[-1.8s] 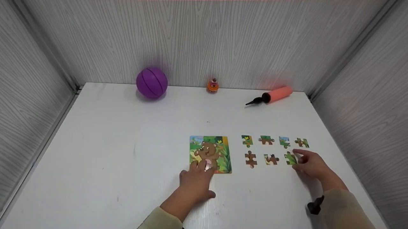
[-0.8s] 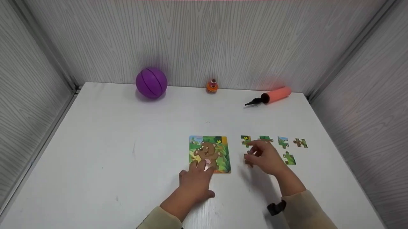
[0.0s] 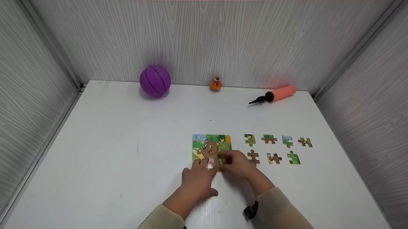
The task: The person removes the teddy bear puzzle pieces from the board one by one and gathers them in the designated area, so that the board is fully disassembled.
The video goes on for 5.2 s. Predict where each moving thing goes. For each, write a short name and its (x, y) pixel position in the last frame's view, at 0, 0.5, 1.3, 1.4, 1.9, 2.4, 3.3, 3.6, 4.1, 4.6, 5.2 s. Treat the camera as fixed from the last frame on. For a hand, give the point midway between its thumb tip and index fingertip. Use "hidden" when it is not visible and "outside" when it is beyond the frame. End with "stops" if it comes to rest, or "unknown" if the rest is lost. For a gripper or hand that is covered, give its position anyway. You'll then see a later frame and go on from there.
pink and brown puzzle piece: (214, 164) (214, 163) (214, 163) (214, 162) (214, 163) (215, 163) (215, 162) (216, 162) (215, 161) (223, 160) (246, 152)
left hand: (216, 175) (215, 175) (214, 177) (213, 177) (208, 177) (210, 178) (207, 178) stops
right hand: (215, 158) (214, 159) (215, 160) (215, 159) (215, 160) (215, 160) (213, 160) (215, 160) (216, 159) (224, 158) (246, 150)

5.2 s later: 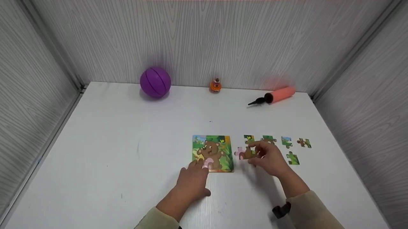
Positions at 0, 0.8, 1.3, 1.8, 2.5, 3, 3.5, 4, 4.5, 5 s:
pink and brown puzzle piece: (245, 153) (286, 146) (314, 148) (317, 151) (313, 158) stops
right hand: (245, 150) (287, 143) (313, 146) (317, 149) (311, 154) (313, 155) (295, 144) (241, 143) (209, 155) (204, 158)

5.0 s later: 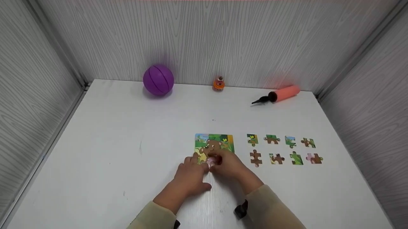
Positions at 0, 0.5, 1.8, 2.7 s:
left hand: (206, 174) (197, 156) stops

